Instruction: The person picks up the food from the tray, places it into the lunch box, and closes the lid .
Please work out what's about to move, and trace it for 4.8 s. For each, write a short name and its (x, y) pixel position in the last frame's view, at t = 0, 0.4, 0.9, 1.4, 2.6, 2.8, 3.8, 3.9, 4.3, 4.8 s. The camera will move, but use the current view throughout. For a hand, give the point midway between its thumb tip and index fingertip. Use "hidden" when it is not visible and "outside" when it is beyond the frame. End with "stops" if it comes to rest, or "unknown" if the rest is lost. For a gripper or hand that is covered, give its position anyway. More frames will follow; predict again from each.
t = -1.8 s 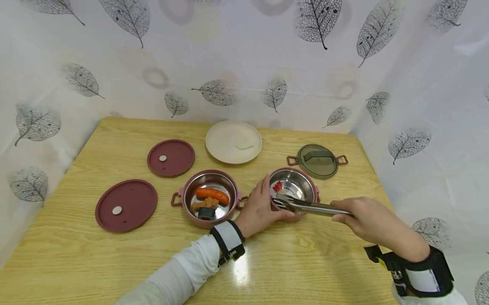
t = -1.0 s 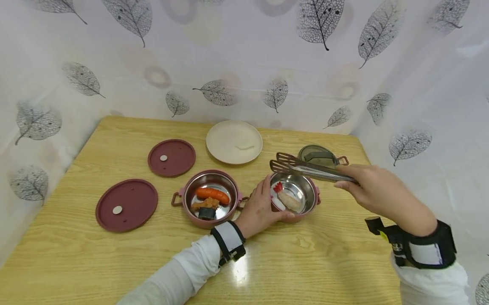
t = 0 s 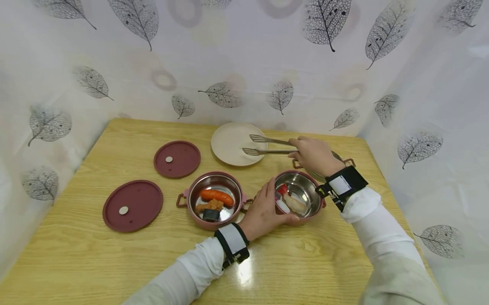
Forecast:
metal tongs: (275, 147) (274, 147) (275, 148) (280, 144) (335, 191) (336, 195) (332, 188) (332, 181) (307, 163) (268, 149)
white dumpling: (251, 145) (251, 145) (252, 145) (256, 139) (299, 181) (300, 189) (293, 193) stops
right hand: (290, 148) (287, 152) (289, 152) (296, 149) (357, 200) (357, 204) (355, 205) (357, 198) (328, 174) (289, 160)

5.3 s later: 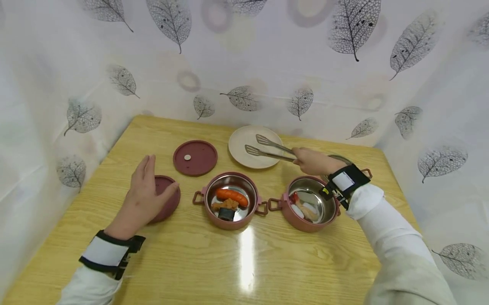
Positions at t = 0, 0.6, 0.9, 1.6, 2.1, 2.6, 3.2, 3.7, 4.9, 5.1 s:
maroon lid with white valve: (158, 197) (157, 196) (158, 195) (196, 178) (231, 191) (236, 195) (234, 195) stops
left hand: (163, 169) (162, 192) (165, 193) (200, 179) (238, 193) (244, 197) (239, 198) (241, 197) stops
right hand: (293, 159) (286, 159) (285, 153) (270, 178) (266, 184) (254, 191) (239, 177) (235, 177) (231, 181) (233, 178)

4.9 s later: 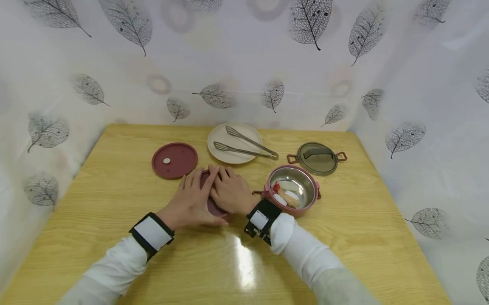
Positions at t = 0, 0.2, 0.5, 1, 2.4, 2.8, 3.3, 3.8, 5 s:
maroon lid with white valve: (175, 160) (175, 160) (175, 160) (175, 160) (175, 160) (177, 158) (177, 158) (180, 156) (247, 166)
left hand: (222, 195) (223, 194) (220, 193) (216, 195) (183, 156) (181, 158) (178, 159) (180, 157) (250, 170)
right hand: (209, 179) (212, 176) (214, 173) (214, 174) (215, 175) (217, 176) (217, 176) (218, 176) (258, 153)

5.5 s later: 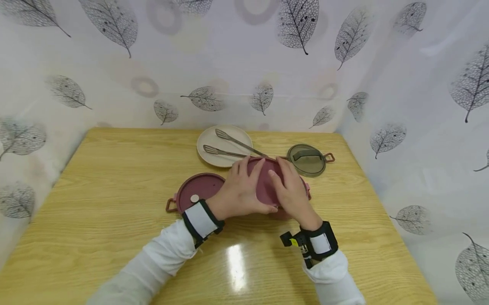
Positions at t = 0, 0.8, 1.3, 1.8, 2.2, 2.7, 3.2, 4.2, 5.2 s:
maroon lid with white valve: (264, 181) (284, 191) stops
left hand: (269, 184) (289, 194) (290, 190) (290, 192) (289, 189) (294, 191) (292, 192) (291, 192) (278, 193)
right hand: (272, 164) (291, 174) (290, 172) (288, 172) (282, 171) (286, 170) (286, 170) (286, 169) (298, 192)

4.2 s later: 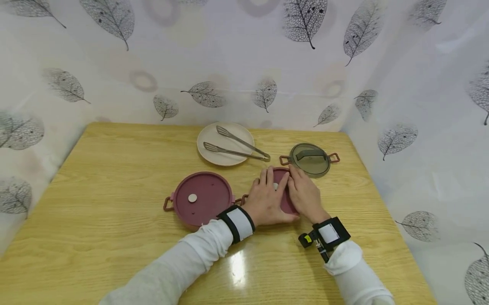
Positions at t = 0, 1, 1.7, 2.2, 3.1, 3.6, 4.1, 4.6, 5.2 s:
maroon lid with white valve: (283, 191) (285, 191) (290, 186) (278, 176) (216, 182) (199, 184) stops
pink steel-lined lunch box bowl: (285, 197) (285, 197) (291, 191) (279, 182) (216, 190) (200, 194) (199, 196) stops
left hand: (292, 194) (279, 195) (284, 188) (268, 179) (207, 186) (190, 190) (179, 191) (170, 198) (167, 187)
right hand: (288, 169) (300, 194) (304, 195) (293, 186) (225, 189) (215, 190) (216, 195) (228, 191) (235, 185)

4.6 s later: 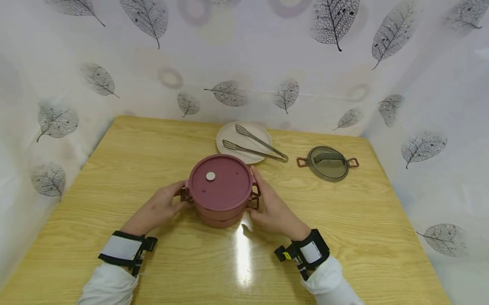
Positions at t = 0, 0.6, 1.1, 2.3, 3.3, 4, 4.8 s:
left hand: (192, 193) (191, 182) (199, 176) (178, 182) (196, 180) stops
right hand: (248, 189) (255, 184) (247, 175) (262, 185) (252, 180) (315, 152) (326, 164)

